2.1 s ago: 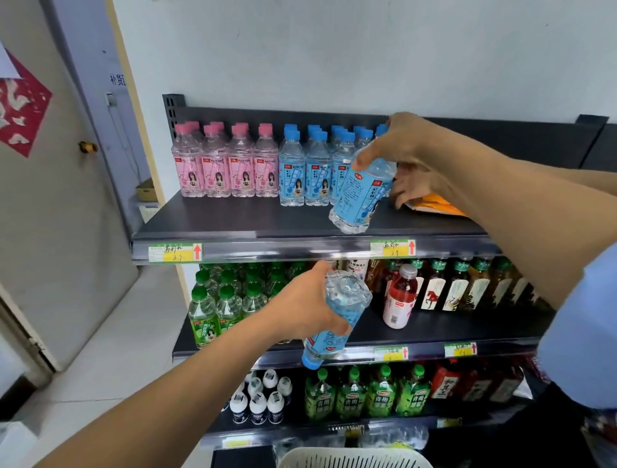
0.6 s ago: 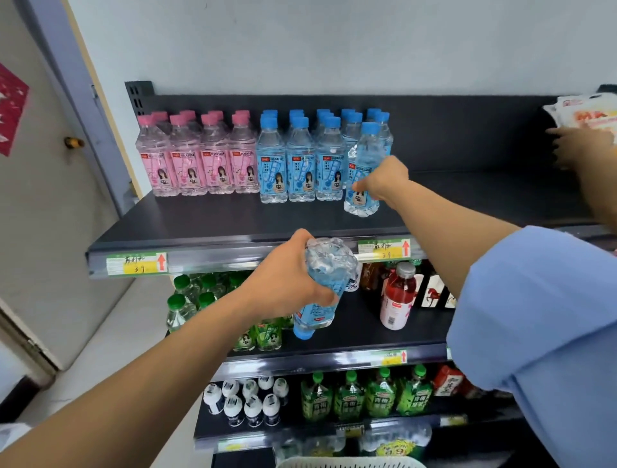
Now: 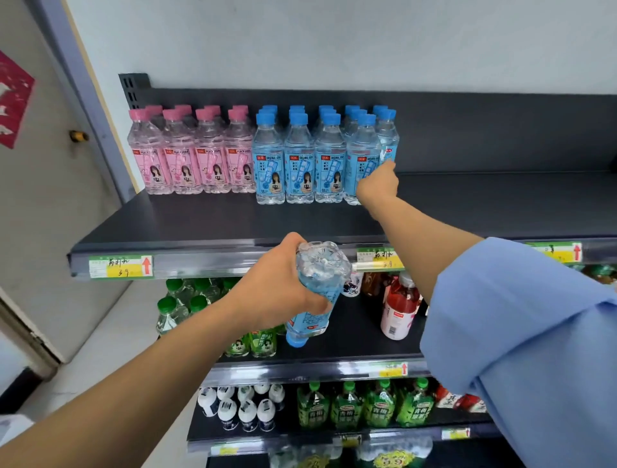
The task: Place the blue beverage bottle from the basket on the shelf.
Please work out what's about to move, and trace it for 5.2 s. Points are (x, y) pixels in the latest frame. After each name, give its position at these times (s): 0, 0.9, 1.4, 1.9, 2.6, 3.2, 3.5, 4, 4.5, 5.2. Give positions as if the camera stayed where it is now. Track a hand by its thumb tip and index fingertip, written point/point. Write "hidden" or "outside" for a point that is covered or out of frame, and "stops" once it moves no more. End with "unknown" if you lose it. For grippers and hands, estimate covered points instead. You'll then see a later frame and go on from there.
blue-label water bottle: (317, 290) (393, 271) (388, 237) (376, 213) (402, 170) (393, 161) stops
left hand: (331, 306)/(314, 261) (379, 265)/(411, 256) (389, 280)/(407, 290) (371, 251)/(367, 212) (411, 218)/(378, 174) (361, 220)/(372, 206) (352, 226)/(366, 213) (369, 314)/(383, 301) outside outside
right hand: (364, 182)/(383, 168) (368, 164)/(378, 209) (346, 166)/(367, 189) (379, 151)/(382, 151) (392, 185)/(392, 169) (382, 175)/(393, 164) (394, 178)/(397, 164) (389, 210)/(379, 199) outside outside

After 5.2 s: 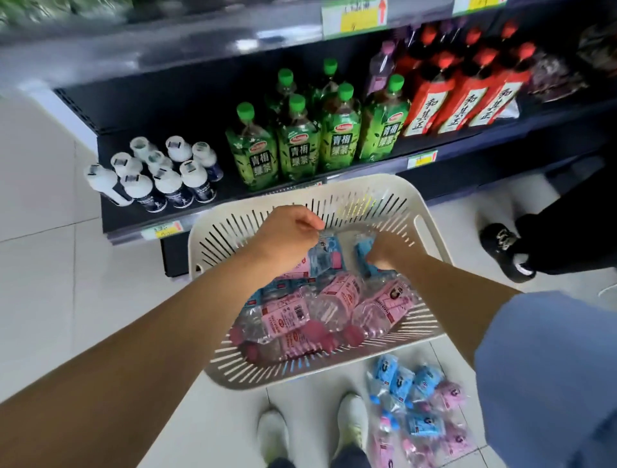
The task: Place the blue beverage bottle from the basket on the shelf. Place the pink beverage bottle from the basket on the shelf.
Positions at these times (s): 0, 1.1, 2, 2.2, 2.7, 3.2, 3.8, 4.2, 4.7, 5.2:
left hand: (313, 235)/(326, 228) (325, 227)/(346, 224) unknown
right hand: (377, 257)/(375, 250) (351, 214)/(375, 184) unknown

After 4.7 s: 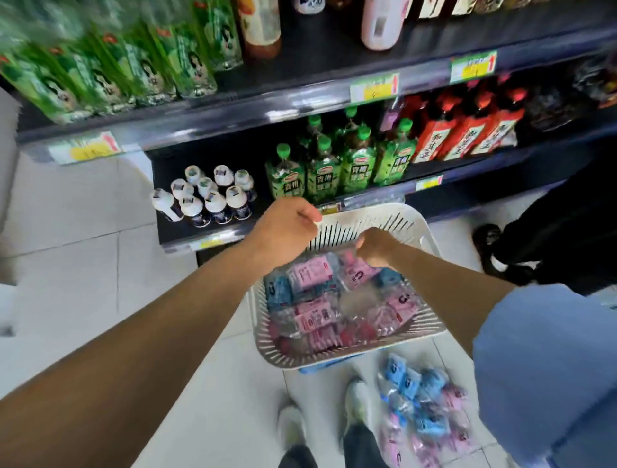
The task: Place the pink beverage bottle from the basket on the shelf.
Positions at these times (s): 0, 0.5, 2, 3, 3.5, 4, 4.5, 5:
pink-label water bottle: (312, 272) hidden hidden hidden hidden outside outside outside
left hand: (311, 220)/(323, 216) (282, 250)/(295, 243) unknown
right hand: (362, 255)/(359, 253) (289, 271)/(287, 272) unknown

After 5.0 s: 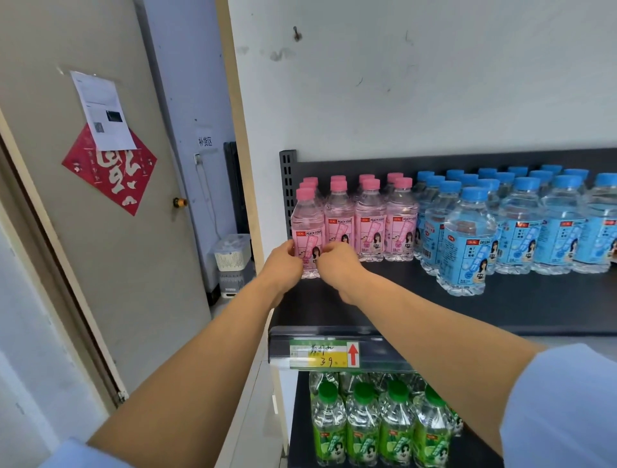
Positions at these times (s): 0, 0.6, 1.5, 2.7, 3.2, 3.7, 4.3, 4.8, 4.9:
pink-label water bottle: hidden hidden outside outside hidden (526, 273) (368, 255) (356, 247) (352, 243)
left hand: (301, 266)/(311, 241) (324, 273)/(341, 252) outside outside unknown
right hand: (325, 258)/(319, 252) (364, 258)/(353, 246) outside outside unknown

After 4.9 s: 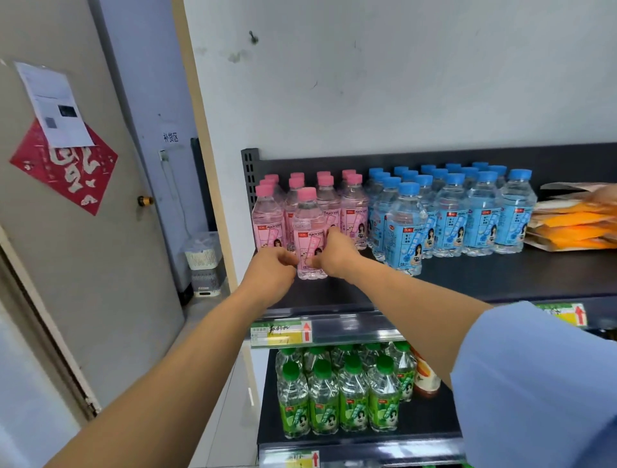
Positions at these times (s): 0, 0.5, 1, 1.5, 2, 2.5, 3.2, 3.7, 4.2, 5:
pink-label water bottle: (309, 234) (301, 227) (295, 223) stops
pink-label water bottle: outside outside outside outside outside outside outside outside (439, 240) (344, 230)
left hand: (292, 269)/(302, 262) (270, 255)/(275, 248) (300, 255)/(305, 249) outside outside outside outside outside (383, 301)/(396, 293) (325, 266)/(332, 262)
right hand: (306, 261)/(326, 239) (302, 251)/(318, 231) (333, 246)/(323, 238) outside outside outside outside outside (413, 255)/(415, 228) (341, 251)/(356, 235)

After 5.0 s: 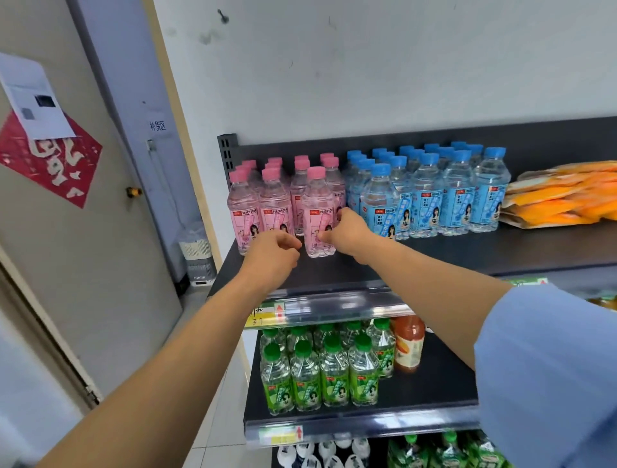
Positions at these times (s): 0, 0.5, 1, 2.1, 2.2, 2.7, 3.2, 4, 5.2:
pink-label water bottle: (319, 213) (308, 209) (306, 207) (301, 199) stops
pink-label water bottle: outside outside outside outside outside outside outside outside (380, 196)
left hand: (296, 249)/(303, 245) (295, 244)/(302, 241) (295, 248)/(301, 243) outside outside outside outside outside (349, 253)/(360, 241)
right hand: (317, 235)/(332, 218) (310, 233)/(324, 221) (318, 223)/(327, 212) outside outside outside outside outside (337, 179)/(375, 160)

